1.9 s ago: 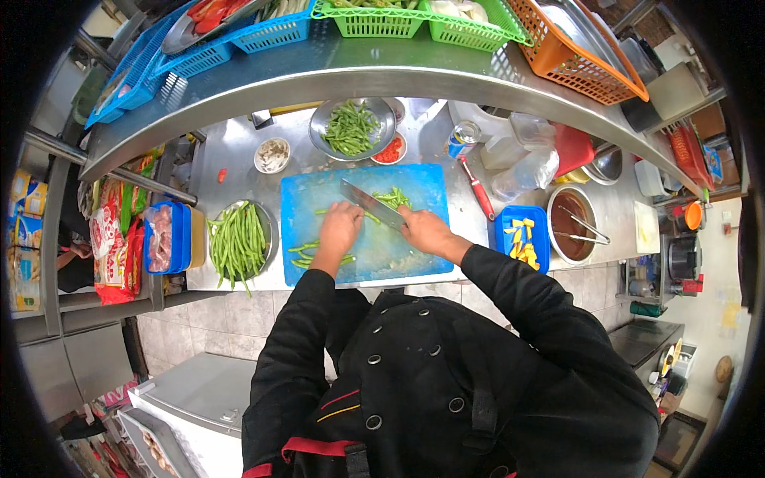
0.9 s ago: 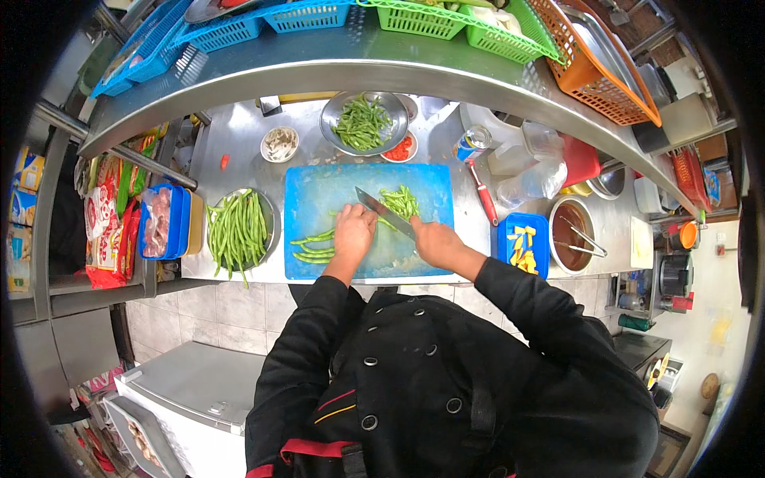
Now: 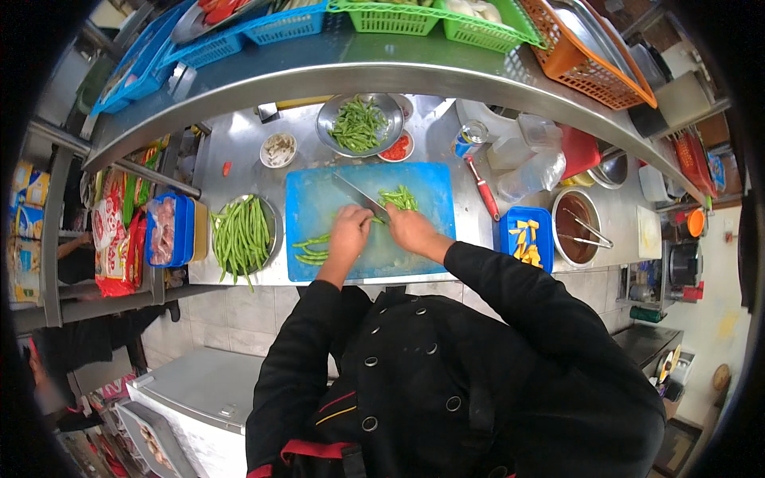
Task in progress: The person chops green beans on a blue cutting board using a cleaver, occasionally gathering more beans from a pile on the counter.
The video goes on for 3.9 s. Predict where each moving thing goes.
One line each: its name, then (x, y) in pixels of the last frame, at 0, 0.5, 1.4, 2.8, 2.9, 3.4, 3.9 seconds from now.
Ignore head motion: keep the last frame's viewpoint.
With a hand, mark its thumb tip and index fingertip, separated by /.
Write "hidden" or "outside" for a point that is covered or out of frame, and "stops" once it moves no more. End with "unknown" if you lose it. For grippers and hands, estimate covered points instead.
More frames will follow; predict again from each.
steel cleaver: (363, 198) (364, 203) (365, 204) (361, 209) (359, 207) (344, 201) (385, 206)
left hand: (367, 221)/(368, 216) (365, 219)/(365, 217) (371, 224)/(370, 220) (363, 224)/(362, 221) (363, 223)/(362, 221) (354, 228)/(354, 222) (333, 235)/(334, 229)
right hand: (395, 227)/(393, 214) (401, 227)/(396, 217) (398, 229)/(396, 217) (392, 229)/(389, 215) (390, 231)/(387, 217) (375, 221)/(373, 209) (414, 227)/(412, 213)

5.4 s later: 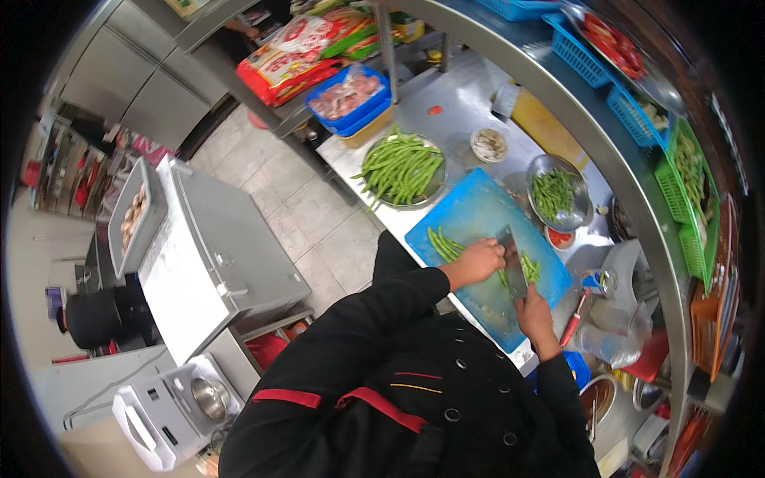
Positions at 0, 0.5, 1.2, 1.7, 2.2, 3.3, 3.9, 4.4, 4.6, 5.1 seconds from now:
steel cleaver: (514, 265) (515, 257) (511, 255) (508, 246) (507, 240) (507, 241) (500, 247) (495, 245) (516, 255) (507, 260)
green bean: hidden hidden hidden hidden hidden hidden hidden (470, 257) (491, 262) (498, 275)
left hand: (496, 268)/(496, 269) (500, 268)/(502, 270) (499, 267)/(500, 267) (499, 261)/(497, 260) (496, 262)/(497, 261) (496, 263)/(495, 260) (485, 262)/(488, 260) (460, 244)/(461, 241) (479, 253)/(479, 252) (488, 264)/(489, 261)
right hand: (520, 299)/(528, 287) (518, 293)/(527, 281) (517, 293)/(526, 282) (510, 285)/(521, 276) (514, 281)/(522, 268) (510, 280)/(521, 266) (503, 283)/(511, 272) (500, 280)/(506, 271) (517, 289)/(525, 280) (512, 295)/(519, 287)

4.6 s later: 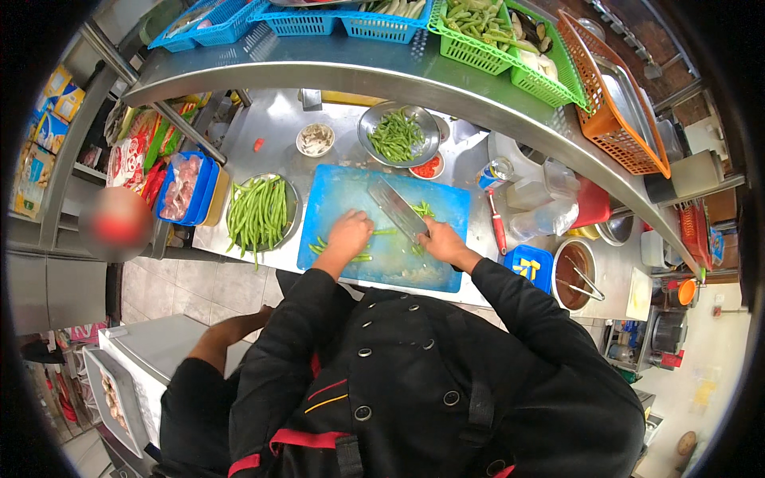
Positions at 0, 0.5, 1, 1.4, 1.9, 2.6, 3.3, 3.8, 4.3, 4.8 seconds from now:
steel cleaver: (398, 210) (392, 221) (391, 224) (387, 224) (370, 213) (378, 223) (379, 223) (356, 205) (387, 220) (390, 221)
green bean: hidden hidden hidden hidden hidden hidden hidden hidden (366, 238) (390, 241)
left hand: (368, 233)/(367, 232) (380, 236)/(380, 234) (381, 237)/(381, 235) (381, 238)/(383, 235) (378, 240)/(380, 235) (373, 234)/(374, 232) (373, 233)/(372, 231) (373, 242)/(375, 236) (348, 239)/(350, 236) (373, 238)/(376, 236)
right hand: (420, 236)/(423, 223) (419, 245)/(421, 233) (424, 247)/(420, 237) (418, 247)/(416, 239) (398, 242)/(399, 228) (407, 246)/(405, 235) (408, 244)/(404, 234) (384, 234)/(384, 221) (410, 244)/(411, 231) (419, 246)/(420, 234)

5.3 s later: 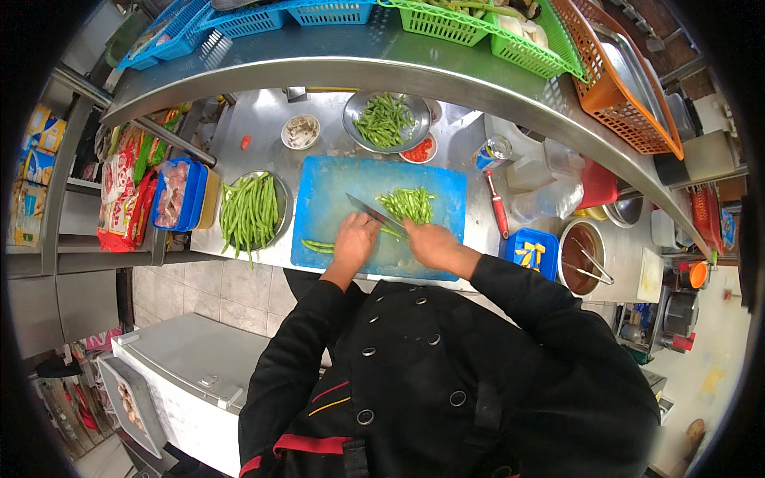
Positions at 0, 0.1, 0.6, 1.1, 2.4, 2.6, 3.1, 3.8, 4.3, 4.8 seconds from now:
steel cleaver: (377, 214) (385, 220) (399, 214) (393, 226) (381, 219) (375, 211) (366, 207) (377, 219) (381, 214) (372, 209)
right hand: (417, 240)/(412, 230) (424, 246)/(420, 236) (428, 246)/(429, 232) (423, 256)/(424, 240) (415, 241)/(412, 230) (409, 241)/(405, 228) (397, 236)/(397, 220) (407, 239)/(406, 229) (412, 235)/(410, 220) (404, 236)/(405, 219)

